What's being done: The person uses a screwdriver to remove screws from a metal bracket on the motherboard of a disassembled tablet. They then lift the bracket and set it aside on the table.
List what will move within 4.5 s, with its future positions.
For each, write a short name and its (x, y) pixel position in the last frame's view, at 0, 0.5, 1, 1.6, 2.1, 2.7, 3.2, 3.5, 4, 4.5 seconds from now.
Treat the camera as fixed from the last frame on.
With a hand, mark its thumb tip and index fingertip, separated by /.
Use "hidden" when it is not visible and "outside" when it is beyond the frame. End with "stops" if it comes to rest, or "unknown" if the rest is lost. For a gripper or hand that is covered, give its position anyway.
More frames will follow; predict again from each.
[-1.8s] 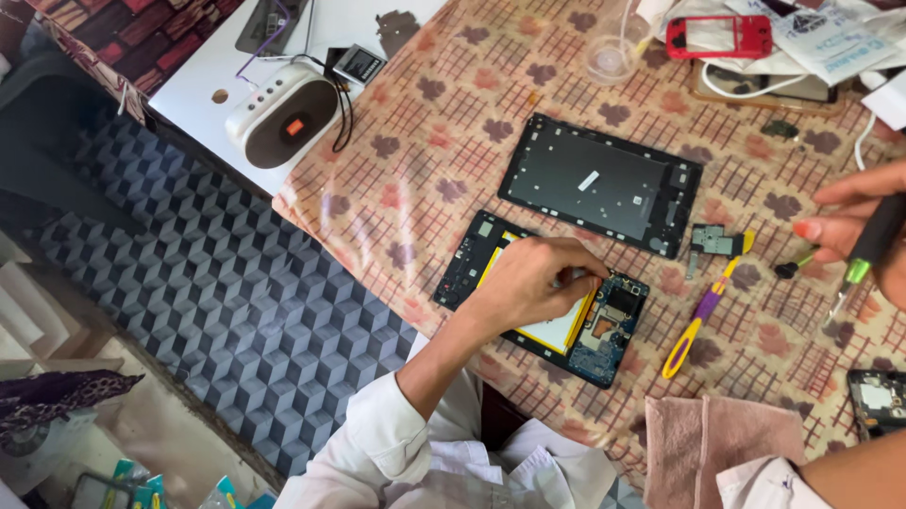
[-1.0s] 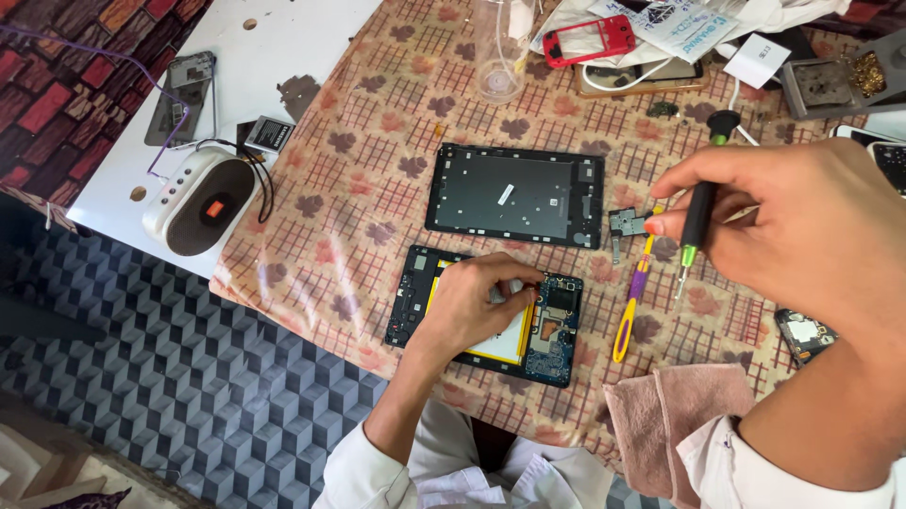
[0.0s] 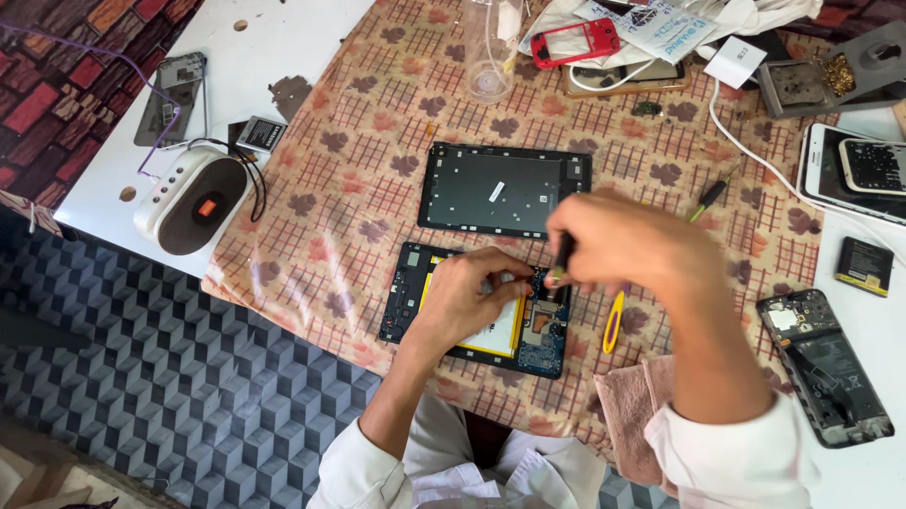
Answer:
black and green precision screwdriver: (563, 254) (536, 255) (540, 257) (532, 255) (531, 254) (536, 245) (551, 236) (542, 239) stops
left hand: (529, 291)/(528, 272) (524, 279)/(523, 270) (526, 277)/(522, 266) (528, 297)/(516, 276) (519, 281)/(517, 268) stops
right hand: (580, 271)/(564, 264) (559, 267)/(542, 259) (544, 286)/(540, 267) (544, 268)/(526, 269) (539, 285)/(530, 264) (544, 283)/(539, 256) (554, 280)/(550, 246) (542, 282)/(544, 248) stops

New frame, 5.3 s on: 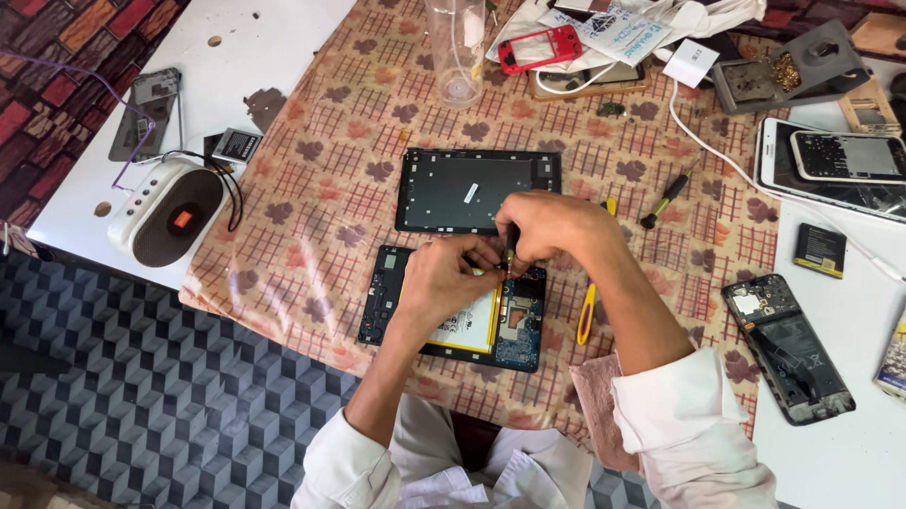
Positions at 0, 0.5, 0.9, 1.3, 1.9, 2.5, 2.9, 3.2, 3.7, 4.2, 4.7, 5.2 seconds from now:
black and green precision screwdriver: (511, 240) (512, 243) (511, 242) (510, 243) (564, 185) (856, 215) (795, 122) (599, 192) (599, 192) (594, 183) (616, 183) (533, 242)
small metal bracket: (577, 208) (577, 208) (577, 208) (577, 208) (577, 208) (577, 208) (577, 208) (577, 208) (568, 211) (561, 208) (546, 230) (500, 281)
right hand: (517, 279)/(513, 248) (531, 263)/(517, 251) (516, 280)/(515, 253) (516, 280)/(515, 253) (571, 212)/(550, 205) (716, 105)/(742, 95) (689, 105)/(672, 108) (585, 229)/(594, 201) (595, 237)/(603, 199) (595, 227)/(598, 190) (595, 232)/(595, 201) (539, 279)/(534, 253)

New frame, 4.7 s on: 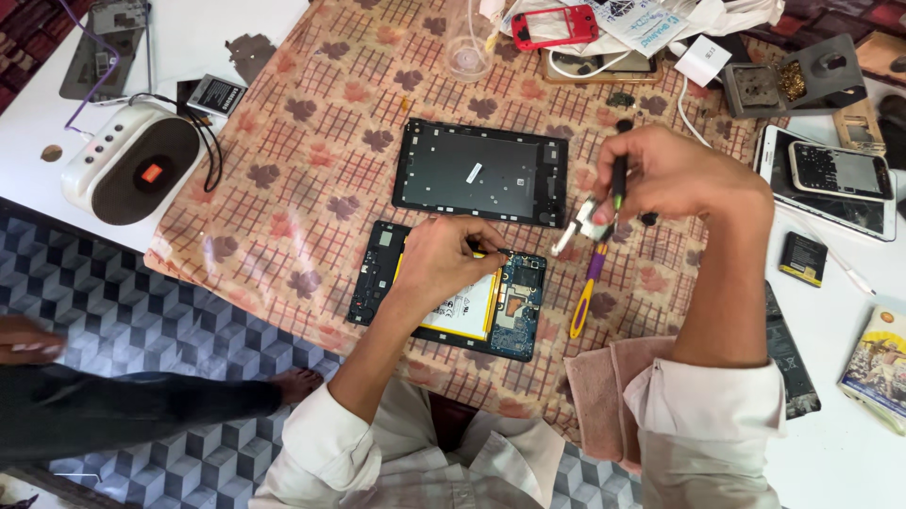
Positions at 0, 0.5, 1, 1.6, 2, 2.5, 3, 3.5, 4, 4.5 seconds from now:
black and green precision screwdriver: (620, 177) (528, 229) (529, 228) (528, 228) (525, 237) (525, 232) (523, 237) (520, 242) (519, 236) (519, 233)
small metal bracket: (585, 222) (520, 271) (510, 272) (513, 273) (516, 271) (522, 273) (522, 271) (521, 270) (520, 276) (522, 280)
left hand: (502, 262)/(496, 247) (499, 261)/(496, 247) (503, 261)/(502, 244) (510, 290)/(507, 253) (505, 286)/(511, 255) (503, 302)/(506, 235) (499, 300)/(503, 246) (486, 288)/(502, 254) (509, 307)/(505, 247) (486, 270)/(482, 230)
right hand: (594, 224)/(596, 193) (531, 267)/(528, 240) (539, 260)/(529, 236) (537, 265)/(528, 242) (538, 281)/(526, 227) (530, 280)/(534, 239) (534, 282)/(531, 241) (539, 279)/(524, 226) (536, 280)/(524, 229) (536, 275)/(521, 221)

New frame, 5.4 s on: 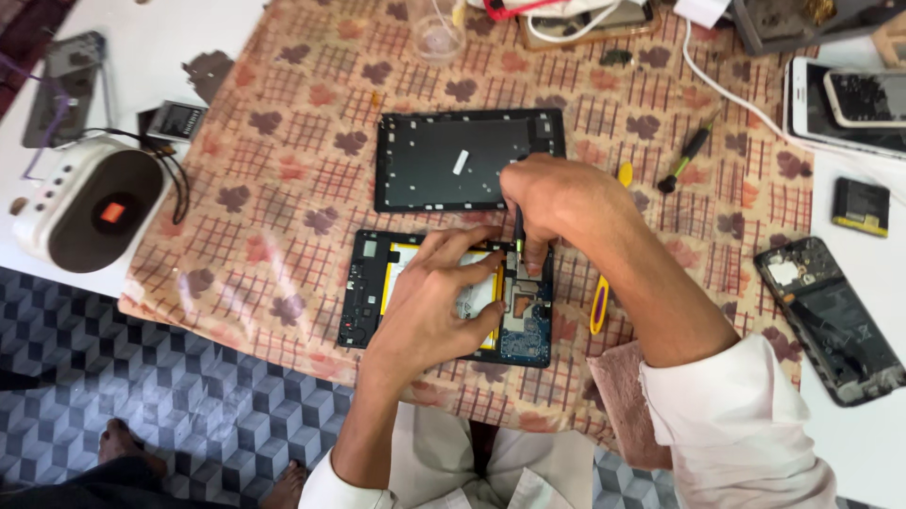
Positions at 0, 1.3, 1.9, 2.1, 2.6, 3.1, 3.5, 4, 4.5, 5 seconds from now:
black and green precision screwdriver: (520, 226) (515, 230) (517, 229) (516, 229) (518, 230) (518, 230) (522, 229) (520, 231) (520, 230) (611, 112)
left hand: (494, 308)/(502, 260) (505, 299)/(495, 260) (505, 298)/(497, 259) (499, 300)/(497, 258) (496, 287)/(497, 256) (488, 285)/(496, 256) (504, 296)/(500, 259) stops
right hand: (541, 271)/(524, 217) (539, 275)/(515, 214) (542, 277)/(520, 217) (542, 275)/(518, 216) (543, 275)/(520, 214) (544, 277)/(524, 222) (544, 278)/(523, 221) (544, 279)/(528, 227) (543, 280)/(527, 221) (526, 111)/(557, 137)

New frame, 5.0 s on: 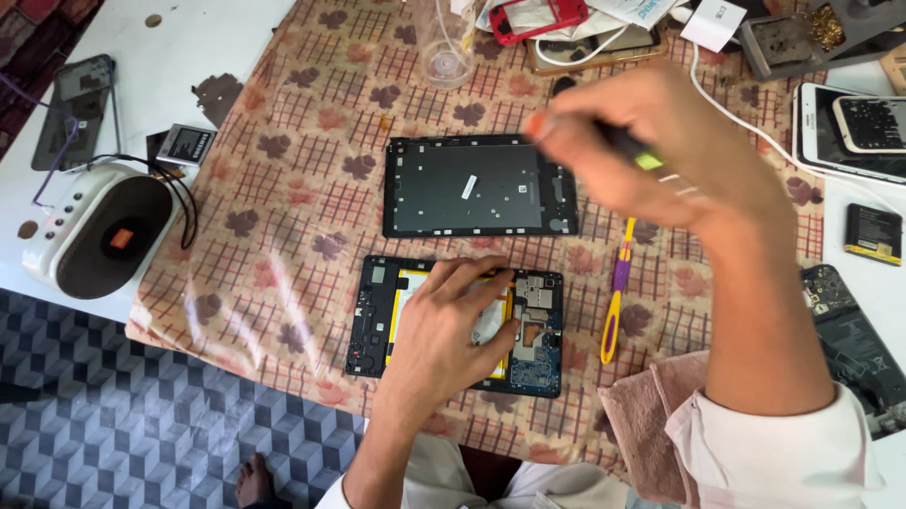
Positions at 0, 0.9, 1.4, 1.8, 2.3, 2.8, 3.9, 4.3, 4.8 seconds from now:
black and green precision screwdriver: (623, 144) (882, 87) (897, 105) (869, 105) (829, 107) (622, 176) (570, 190) (539, 232) (542, 258)
left hand: (512, 324)/(508, 273) (539, 291)/(527, 264) (541, 298)/(531, 268) (531, 292)/(537, 268) (544, 299)/(531, 275) (525, 300)/(529, 269) (546, 329)/(528, 299) (534, 332)/(527, 329) (543, 342)/(522, 309)
right hand: (537, 142)/(568, 166) (781, 36)/(736, 90) (776, 55)/(736, 82) (789, 72)/(756, 109) (721, 87)/(699, 97) (611, 222)/(636, 214) (543, 222)/(549, 220) (553, 277)/(550, 252) (564, 271)/(545, 243)

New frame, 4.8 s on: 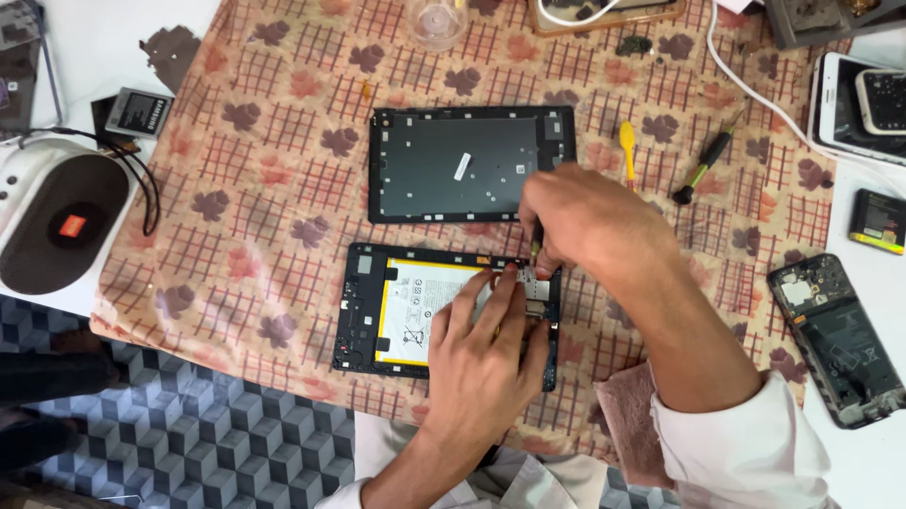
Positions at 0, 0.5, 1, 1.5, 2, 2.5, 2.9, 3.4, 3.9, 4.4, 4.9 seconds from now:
black and green precision screwdriver: (537, 238) (534, 252) (519, 260) (677, 184) (681, 183) (541, 235) (518, 248) (527, 251) (537, 257) (530, 275) (527, 270)
left hand: (536, 329)/(516, 294) (538, 339)/(523, 313) (537, 327)/(525, 291) (536, 330)/(523, 261) (523, 315)/(514, 260) (509, 296)/(511, 257) (503, 276)/(509, 252) (509, 285)/(519, 243) (513, 288)/(517, 246) (506, 317)/(513, 249) (505, 321)/(505, 258)
right hand: (559, 251)/(539, 221) (543, 240)/(536, 227) (521, 238)/(514, 230) (675, 196)/(629, 193) (710, 200)/(664, 195) (560, 242)/(545, 208) (543, 274)/(533, 225) (546, 291)/(540, 239) (557, 289)/(555, 245) (537, 257)/(530, 244) (533, 246)/(530, 237)

